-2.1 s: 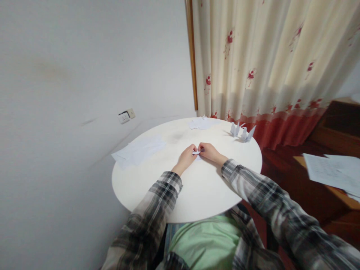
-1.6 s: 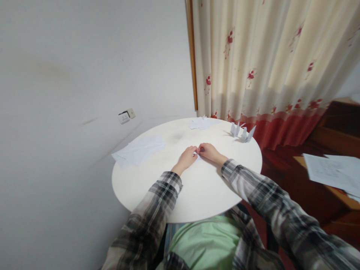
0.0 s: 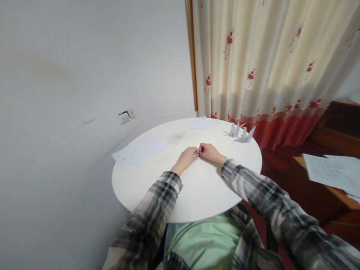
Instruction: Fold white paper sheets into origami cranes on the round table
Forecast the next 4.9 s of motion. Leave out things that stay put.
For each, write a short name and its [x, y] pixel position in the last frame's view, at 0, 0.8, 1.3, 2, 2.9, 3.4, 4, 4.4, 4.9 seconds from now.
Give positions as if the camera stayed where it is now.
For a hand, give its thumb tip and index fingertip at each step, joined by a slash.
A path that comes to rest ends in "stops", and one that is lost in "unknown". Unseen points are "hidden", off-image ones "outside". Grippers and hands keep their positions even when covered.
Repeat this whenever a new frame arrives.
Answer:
left hand: [198, 155]/[198, 154] [193, 153]/[197, 153] [192, 152]/[192, 150] [192, 155]/[198, 150] [195, 154]/[201, 154] [192, 155]/[201, 154] [191, 153]/[197, 151] [194, 153]/[196, 149] [198, 155]/[197, 149]

